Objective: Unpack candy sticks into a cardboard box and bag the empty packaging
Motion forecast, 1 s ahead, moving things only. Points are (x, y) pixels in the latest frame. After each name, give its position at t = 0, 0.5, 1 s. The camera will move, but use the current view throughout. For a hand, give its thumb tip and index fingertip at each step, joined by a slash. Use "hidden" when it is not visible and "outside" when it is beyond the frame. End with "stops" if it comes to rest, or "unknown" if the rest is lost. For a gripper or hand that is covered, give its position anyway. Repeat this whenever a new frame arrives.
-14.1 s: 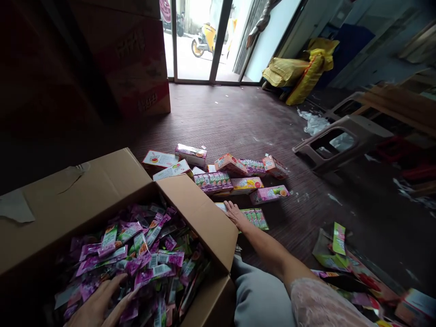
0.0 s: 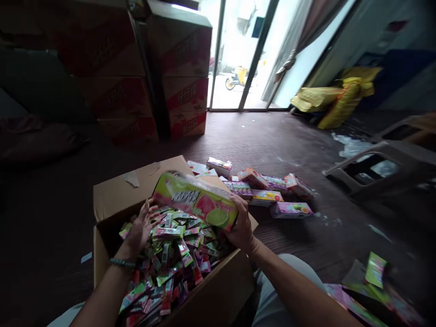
green and white guava candy box: (196, 200) (288, 268) outside
left hand: (152, 207)/(157, 205) (249, 243)/(241, 223) (247, 235)/(239, 238)

